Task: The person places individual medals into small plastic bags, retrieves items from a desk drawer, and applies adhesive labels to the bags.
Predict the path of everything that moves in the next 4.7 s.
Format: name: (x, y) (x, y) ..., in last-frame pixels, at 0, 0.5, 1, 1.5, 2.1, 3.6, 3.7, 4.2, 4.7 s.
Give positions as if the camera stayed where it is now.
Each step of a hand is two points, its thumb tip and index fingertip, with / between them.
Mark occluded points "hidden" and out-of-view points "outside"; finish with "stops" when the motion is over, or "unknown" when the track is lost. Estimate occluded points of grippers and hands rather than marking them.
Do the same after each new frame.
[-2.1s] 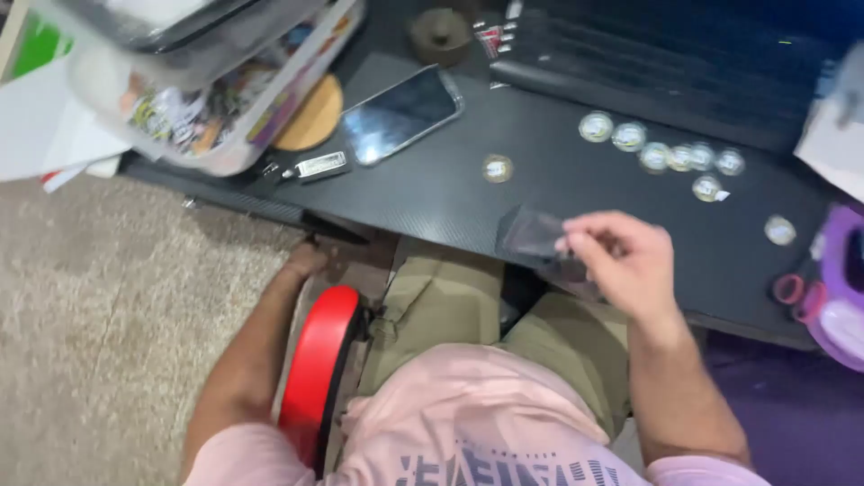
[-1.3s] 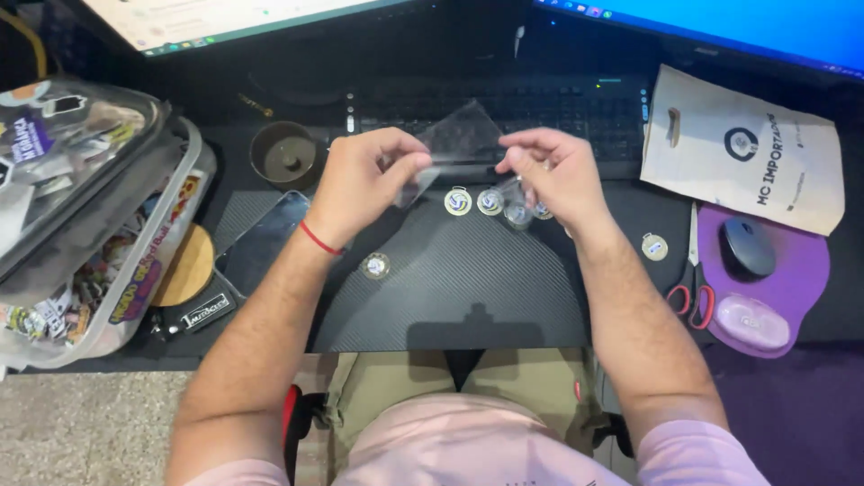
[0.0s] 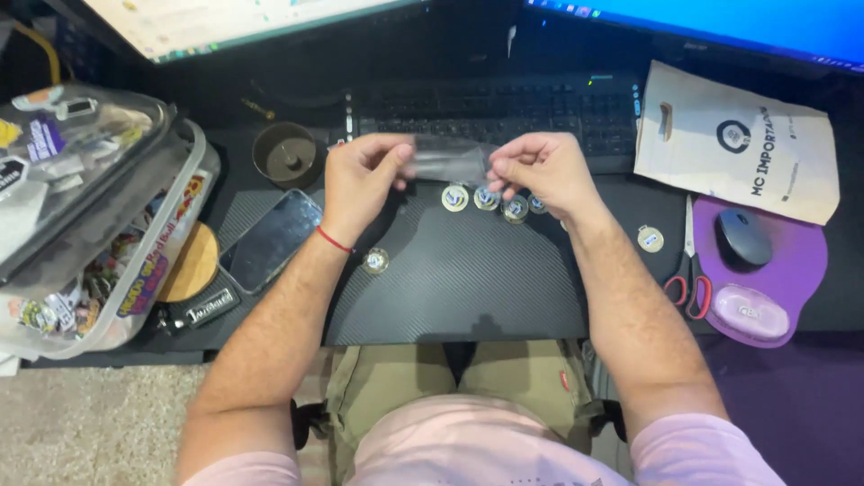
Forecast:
small clear plastic bag: (450, 161) (451, 168) (448, 169) (446, 170) (440, 184) (448, 161) (444, 160) (450, 166) (449, 168)
small clear plastic bag: (517, 162) (528, 134) stops
left hand: (409, 144)/(413, 143) (416, 150)/(416, 149) (412, 145)/(408, 154) (412, 145)/(413, 146) (420, 158)/(413, 149) (408, 149)/(407, 151) (405, 146)/(407, 143) (419, 156)/(415, 156) (418, 156)/(416, 157)
right hand: (492, 163)/(493, 157) (495, 153)/(496, 158) (488, 154)/(489, 160) (489, 159)/(485, 152) (474, 186)/(472, 180) (491, 150)/(486, 157) (490, 154)/(483, 153) (493, 151)/(491, 153) (485, 158)/(484, 155)

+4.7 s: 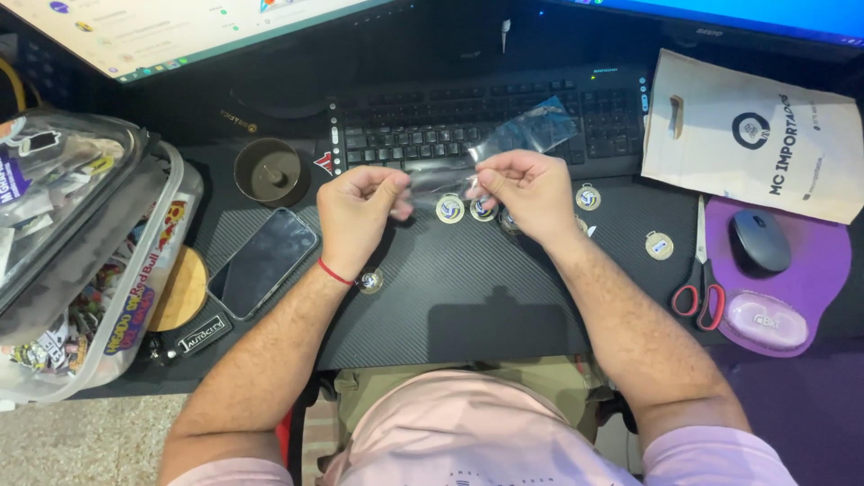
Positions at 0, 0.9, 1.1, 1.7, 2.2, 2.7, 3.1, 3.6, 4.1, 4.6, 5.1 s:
small clear plastic bag: (439, 184) (465, 273) (455, 304) (458, 368) (407, 395) (370, 348) (429, 308) (406, 301) (417, 303) (425, 304) (411, 302)
bronze volleyball medal: (370, 281) (370, 281) (370, 281) (370, 281) (370, 281) (429, 286) (518, 269) (497, 276) (497, 276) hidden hidden
gold volleyball medal: (508, 220) (508, 220) (508, 220) (508, 220) (508, 220) (508, 220) (508, 220) (508, 220) (518, 271) (498, 283) (498, 283)
left hand: (405, 173)/(404, 173) (458, 252)/(454, 233) (466, 295)/(462, 287) (463, 342)/(453, 334) (427, 415)/(424, 415) (370, 342)/(372, 345) (444, 306)/(442, 308) stops
right hand: (477, 171)/(476, 167) (459, 238)/(461, 228) (459, 303)/(461, 287) (458, 338)/(463, 332) (362, 305)/(358, 267) (412, 301)/(409, 274) (528, 285)/(523, 257) (511, 232)/(510, 203) (532, 273)/(531, 260) (519, 280)/(522, 268) (560, 243)/(554, 219)

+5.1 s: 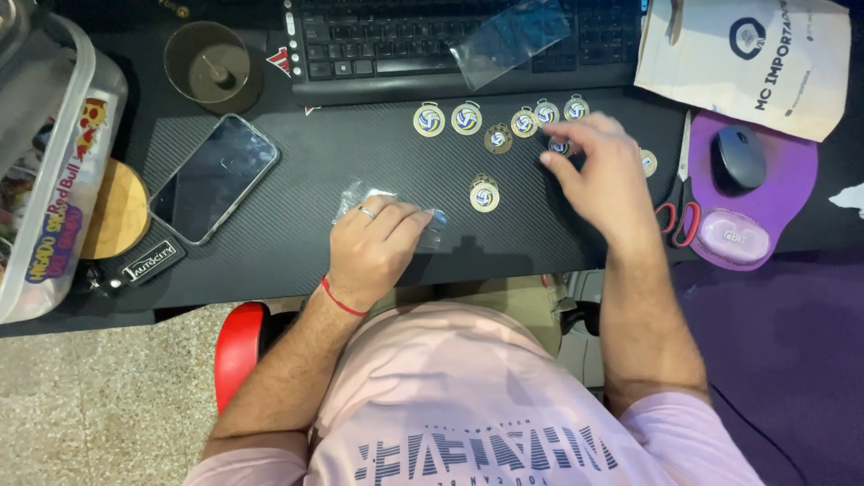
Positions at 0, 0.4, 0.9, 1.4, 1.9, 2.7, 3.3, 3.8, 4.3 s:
bronze volleyball medal: (498, 138) (498, 138) (498, 138) (492, 139) (584, 210) hidden hidden hidden hidden
gold volleyball medal: (524, 123) (524, 125) (523, 134) (504, 145) (586, 202) (482, 198) (454, 247) (450, 221) (437, 218)
right hand: (547, 155)/(543, 128) (521, 140)/(525, 105) (518, 150)/(525, 119) (501, 158)/(495, 126) (574, 221)/(584, 201) (479, 213)/(478, 179) (452, 252)/(446, 221) (445, 224)/(456, 201) (450, 227)/(447, 199)

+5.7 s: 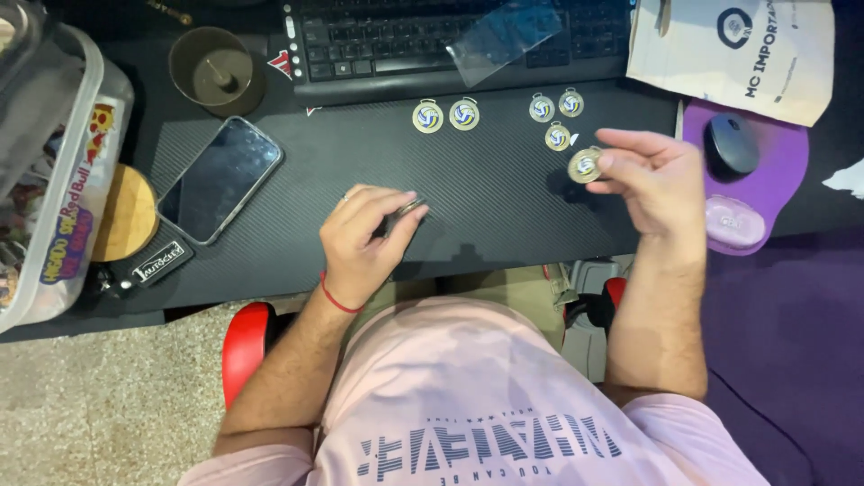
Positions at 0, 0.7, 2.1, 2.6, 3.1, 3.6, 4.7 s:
small clear plastic bag: (402, 212) (405, 223) (414, 234) (414, 236) (412, 229) (433, 231) (478, 202)
gold medal: (585, 165) (427, 171) (379, 200) (386, 202) hidden hidden hidden
left hand: (425, 206)/(412, 201) (410, 195)/(400, 177) (417, 201)/(403, 186) (419, 204)/(408, 190) (417, 204)/(409, 183) (430, 198)/(434, 185) (463, 214)/(472, 183)
right hand: (597, 162)/(602, 134) (444, 170)/(454, 135) (398, 180)/(388, 179) (402, 182)/(395, 184) (412, 207)/(403, 167) (445, 197)/(453, 194) (522, 156)/(527, 161)

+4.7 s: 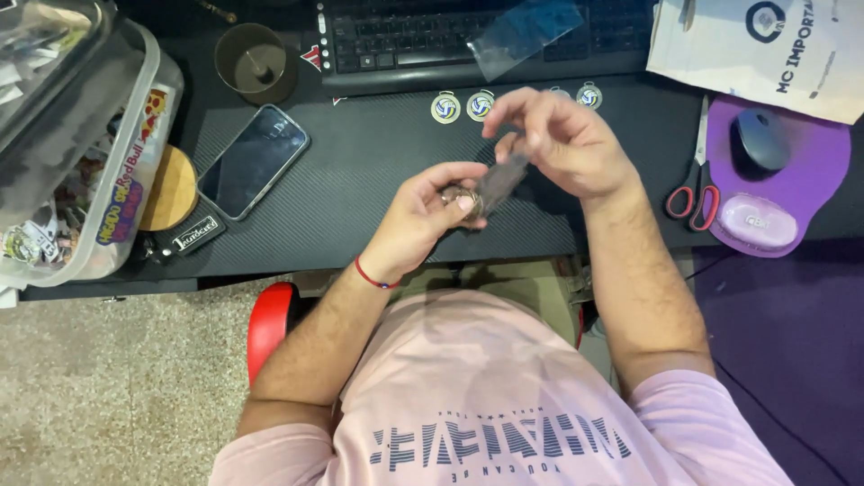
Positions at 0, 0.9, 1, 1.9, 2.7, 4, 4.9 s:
small clear plastic bag: (489, 189) (464, 178) (462, 184) (446, 191) stops
gold volleyball medal: (445, 108) (445, 108) (445, 108) (474, 109) (485, 103) (500, 120) (509, 118)
small gold volleyball medal: (572, 130) (572, 130) (572, 130) (591, 108) (563, 102) hidden hidden
left hand: (473, 200)/(484, 172) (440, 197)/(436, 192) (438, 201)/(435, 190) (479, 125)/(472, 103) (489, 122)/(481, 91) (493, 125)/(498, 115) (448, 146)/(445, 136)
right hand: (528, 141)/(533, 147) (492, 185)/(487, 175) (505, 184)/(501, 168) (581, 120)/(596, 95) (555, 124)/(563, 88) (506, 123)/(508, 106) (508, 124)/(509, 108)

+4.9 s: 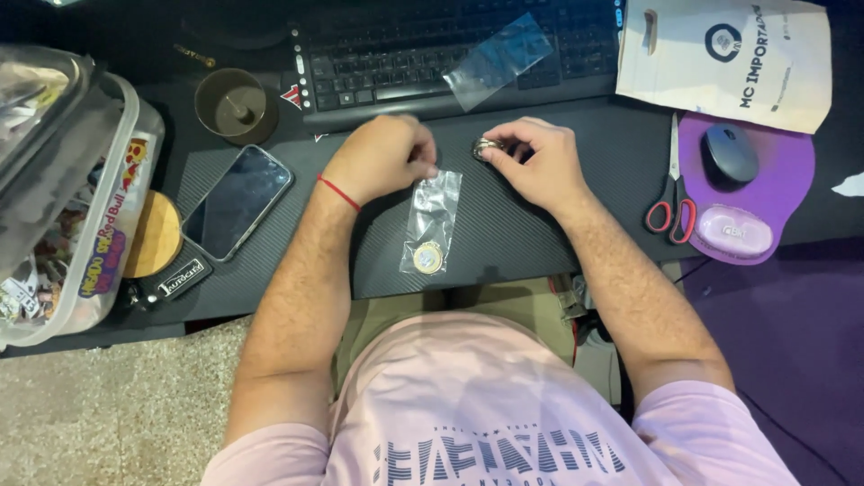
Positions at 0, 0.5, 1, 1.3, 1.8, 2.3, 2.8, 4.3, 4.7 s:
small clear plastic bag: (498, 61) (501, 68) (450, 112) (424, 121) (434, 117) (434, 119) (429, 126) (409, 127) (412, 130)
left hand: (430, 174)/(427, 164) (458, 98)/(467, 94) (424, 92)/(430, 90) (376, 109)/(378, 115) (391, 109)/(390, 114) (398, 113)/(394, 116) (395, 111)/(395, 113) (387, 110)/(382, 115) (406, 122)/(404, 128)
right hand: (487, 151)/(487, 136) (491, 144)/(491, 126) (504, 90)/(479, 70) (471, 113)/(471, 103) (481, 104)/(477, 101) (477, 105)/(475, 101) (467, 110)/(465, 102) (490, 154)/(493, 130) (485, 173)/(485, 153)

